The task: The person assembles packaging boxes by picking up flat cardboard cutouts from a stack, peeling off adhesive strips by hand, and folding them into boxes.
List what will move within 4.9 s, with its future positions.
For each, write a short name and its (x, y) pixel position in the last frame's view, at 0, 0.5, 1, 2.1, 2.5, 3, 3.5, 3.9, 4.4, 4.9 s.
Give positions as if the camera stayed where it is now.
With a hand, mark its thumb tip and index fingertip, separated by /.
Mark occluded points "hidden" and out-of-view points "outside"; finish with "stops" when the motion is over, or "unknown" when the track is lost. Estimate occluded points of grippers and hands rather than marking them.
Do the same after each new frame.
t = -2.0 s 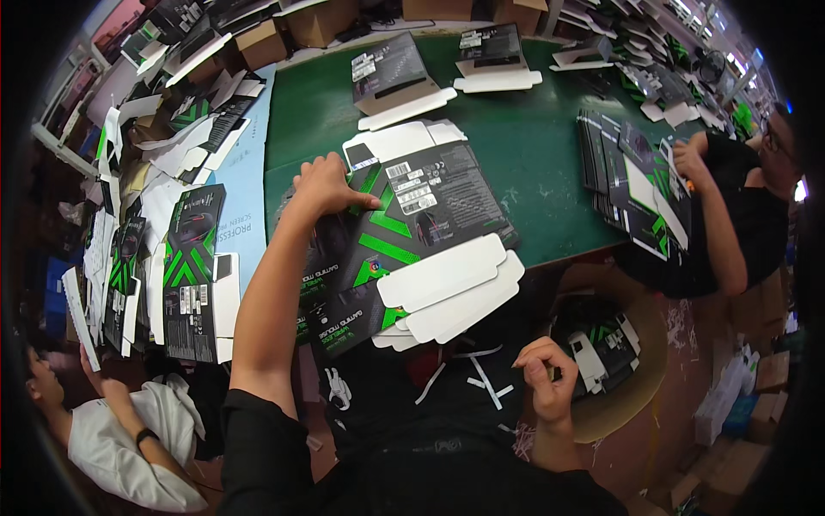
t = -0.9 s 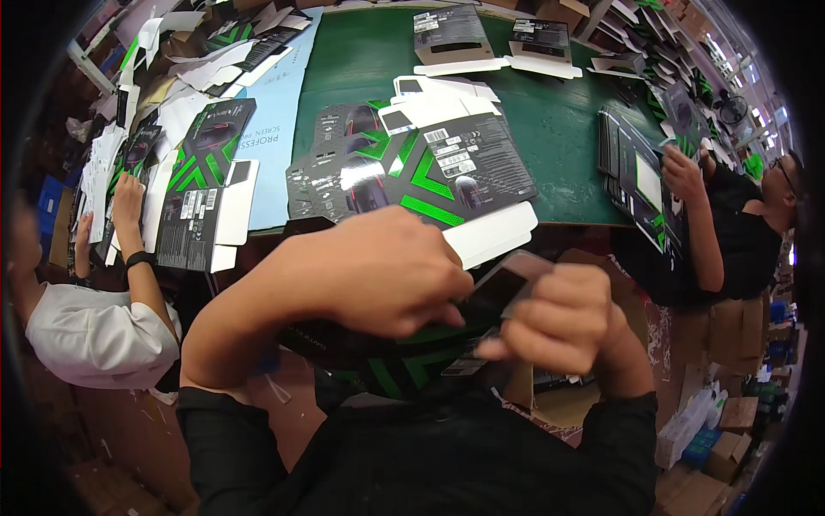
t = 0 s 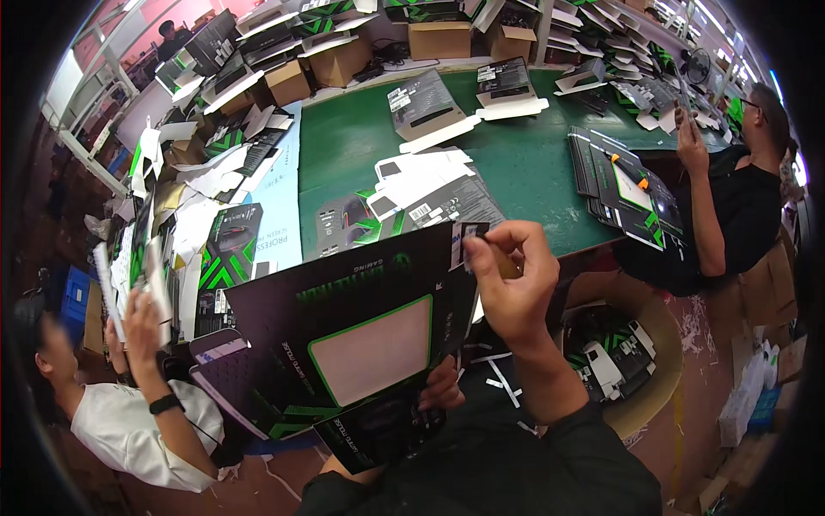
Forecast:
black and green mouse packaging box: (355, 342) (375, 343) (346, 338) (227, 325) (417, 357) (416, 358) (450, 351) (435, 373) (446, 372) (473, 387)
small yellow utility knife: (507, 264) (532, 271) hidden hidden hidden hidden hidden hidden hidden hidden
white adhesive backing strip: (462, 245) (486, 257) (476, 328) (428, 366) hidden hidden hidden hidden hidden hidden
left hand: (412, 355)/(429, 380) (431, 363)/(441, 380) (425, 378)/(434, 397) (307, 390)/(297, 357) (297, 333)/(307, 331) (388, 356)/(354, 353) (443, 423)/(405, 366) (412, 405)/(397, 366) (410, 399)/(381, 352) (431, 381)/(435, 379)
right hand: (469, 243)/(490, 245) (497, 243)/(519, 252) (465, 334)/(499, 323) (440, 379)/(456, 369) (491, 322)/(486, 276) (436, 368)/(450, 317) (461, 374)/(484, 352) (501, 391)/(467, 349) (476, 369)/(494, 319) (503, 381)/(510, 365)

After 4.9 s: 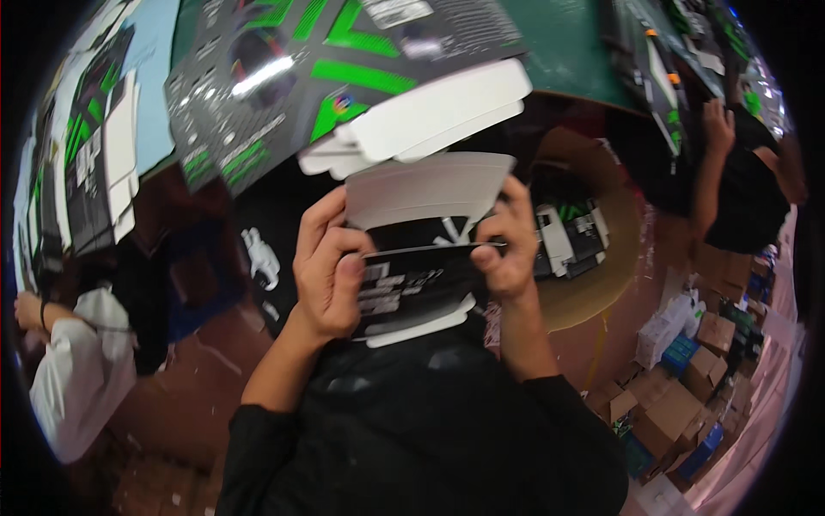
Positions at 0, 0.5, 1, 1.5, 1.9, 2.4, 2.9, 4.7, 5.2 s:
black and green mouse packaging box: (419, 258) (399, 272) (399, 275) (398, 263) (320, 168) hidden hidden hidden hidden
black and green mouse packaging box: (374, 64) (374, 64) (374, 64) (374, 64) (374, 64) (351, 56) (328, 34) (277, 197) (303, 215)
small yellow utility knife: hidden (496, 246) (537, 261) (575, 276) (607, 289) (577, 246) (554, 240) (597, 122) (626, 151)
white adhesive backing strip: hidden hidden hidden hidden hidden hidden hidden (527, 77) (482, 148)
left hand: (357, 257)/(363, 248) (354, 260)/(319, 219) (356, 309)/(366, 275) (367, 290)/(349, 270) (257, 226)/(178, 130) (305, 29)/outside outside (381, 243)/(378, 276) (368, 236)/(361, 268)
right hand: (469, 263)/(477, 233) (454, 255)/(457, 218) (483, 267)/(453, 246) (446, 265)/(451, 244) (610, 324)/(595, 261) (555, 232)/(541, 217) (518, 231)/(505, 216) (554, 41)/(573, 60) (475, 134)/(572, 143)

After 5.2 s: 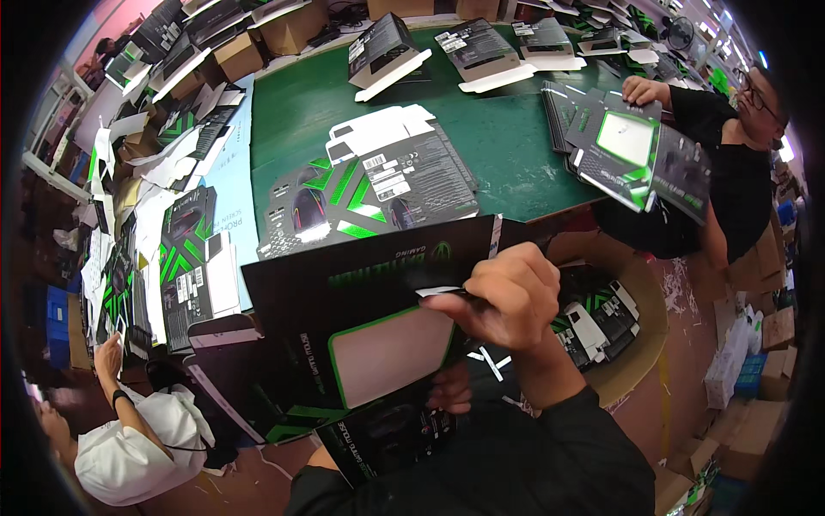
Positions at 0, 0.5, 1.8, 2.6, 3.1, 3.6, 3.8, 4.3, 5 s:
black and green mouse packaging box: (367, 342) (358, 364) (317, 347) (389, 349) (356, 358) (402, 376) (409, 373) (432, 388) (434, 390)
small yellow utility knife: (531, 259) (551, 270) hidden (438, 331) (519, 341) (505, 347) (502, 349) (494, 352) (492, 355)
white adhesive backing strip: (495, 236) (530, 252) (463, 306) hidden hidden hidden hidden hidden hidden
left hand: (410, 349)/(408, 369) (111, 389)/(113, 398) (419, 370)/(414, 390) (373, 341)/(322, 315) (372, 429)/(355, 401) (371, 412)/(352, 359) (387, 404)/(352, 346) (384, 383)/(383, 370) (386, 376)/(380, 362)
right hand: (437, 285)/(476, 277) (474, 261)/(519, 253) (454, 310)/(480, 312) (412, 352)/(445, 319) (461, 395)/(471, 326) (443, 351)/(448, 316) (446, 368)/(448, 310) (470, 360)/(473, 337) (456, 363)/(461, 344)

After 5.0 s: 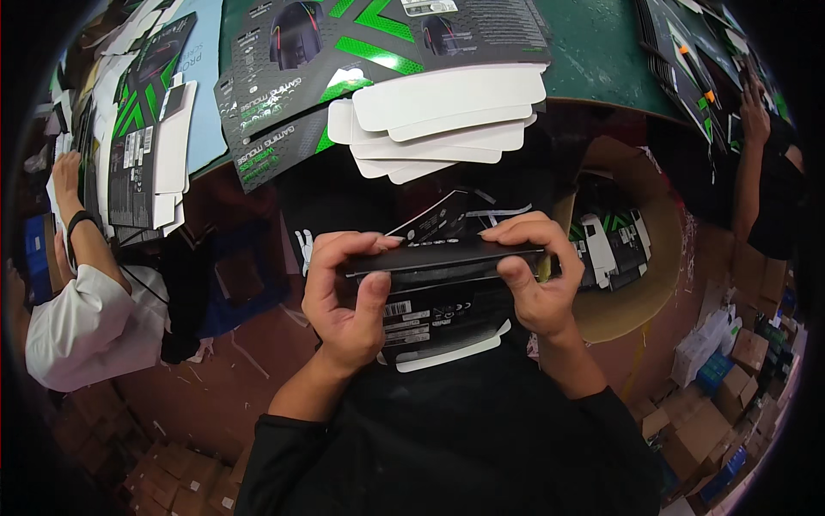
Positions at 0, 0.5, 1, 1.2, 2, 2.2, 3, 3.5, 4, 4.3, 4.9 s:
black and green mouse packaging box: (441, 290) (432, 284) (434, 291) (435, 292) (424, 273) (422, 268) (414, 279) (422, 281) (412, 269) (419, 276) (424, 280)
small yellow utility knife: (544, 267) (545, 276) (544, 307) (539, 306) (527, 286) (528, 287) (527, 287) (530, 312) (531, 294) (522, 279) (530, 293)
left hand: (383, 271)/(377, 248) (385, 330)/(398, 291) (409, 326)/(398, 307) (411, 323)/(401, 304) (451, 304)/(445, 288) (453, 308)/(447, 294) (456, 327)/(441, 310) (447, 322)/(435, 312) (405, 302)/(423, 286) (420, 323)/(442, 311) (431, 325)/(449, 308)
right hand: (491, 266)/(501, 238) (506, 276)/(486, 261) (491, 325)/(483, 291) (490, 327)/(481, 294) (470, 323)/(465, 266) (472, 322)/(465, 266) (473, 292)/(464, 276) (477, 327)/(459, 297) (470, 310)/(458, 267) (468, 306)/(463, 238) (477, 318)/(479, 258)

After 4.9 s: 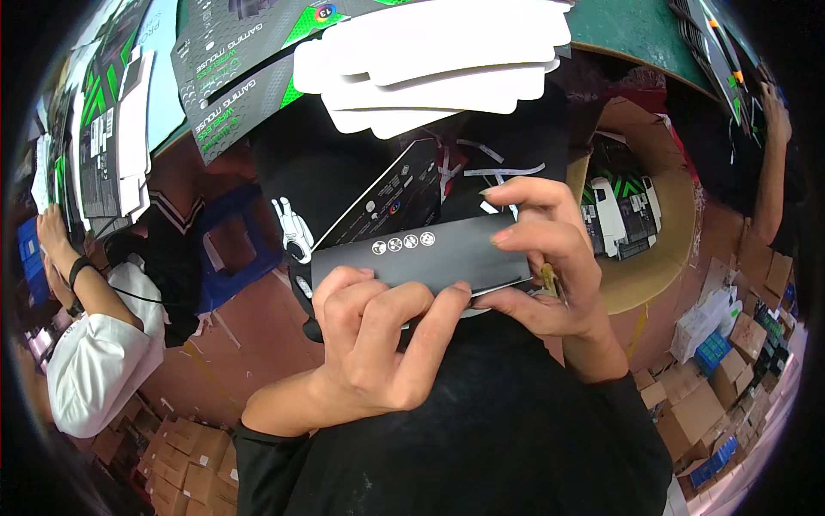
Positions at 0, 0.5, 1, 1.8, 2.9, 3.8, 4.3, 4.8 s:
black and green mouse packaging box: (419, 258) (431, 263) (435, 259) (433, 266) (482, 257) (455, 227) (456, 223) (459, 230)
small yellow utility knife: (548, 277) (546, 287) (552, 301) (620, 323) (481, 297) (559, 238) (550, 269) hidden
left hand: (428, 310)/(449, 293) (440, 326)/(460, 305) (441, 334)/(467, 307) (443, 329)/(465, 303) (467, 319)/(479, 299) (456, 297)/(469, 260) (448, 301)/(428, 204) (435, 308)/(427, 247)
right hand: (482, 303)/(488, 232) (484, 324)/(487, 252) (499, 318)/(504, 302) (561, 299)/(552, 231) (557, 289)/(549, 256) (531, 280)/(499, 219) (494, 297)/(505, 212) (475, 289)/(483, 210)

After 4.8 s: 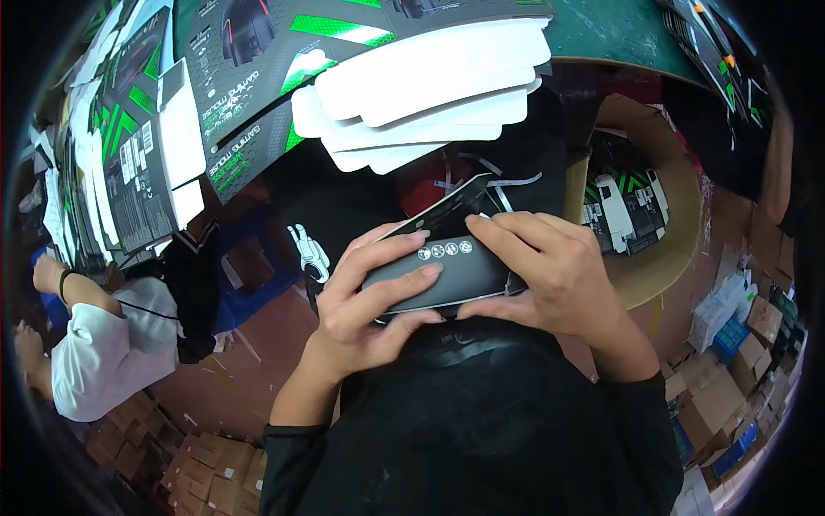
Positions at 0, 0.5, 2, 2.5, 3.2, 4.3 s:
black and green mouse packaging box: (361, 45) (361, 45) (371, 22) outside (497, 127) (281, 174)
white adhesive backing strip: hidden hidden hidden hidden (608, 427) (636, 180)
left hand: (440, 321)/(430, 267) (404, 312)/(391, 263) outside unknown
right hand: (477, 301)/(480, 229) (497, 294)/(491, 240) (585, 173)/(564, 186) (668, 137)/(681, 84) (672, 365)/(742, 371) (583, 161)/(689, 191)

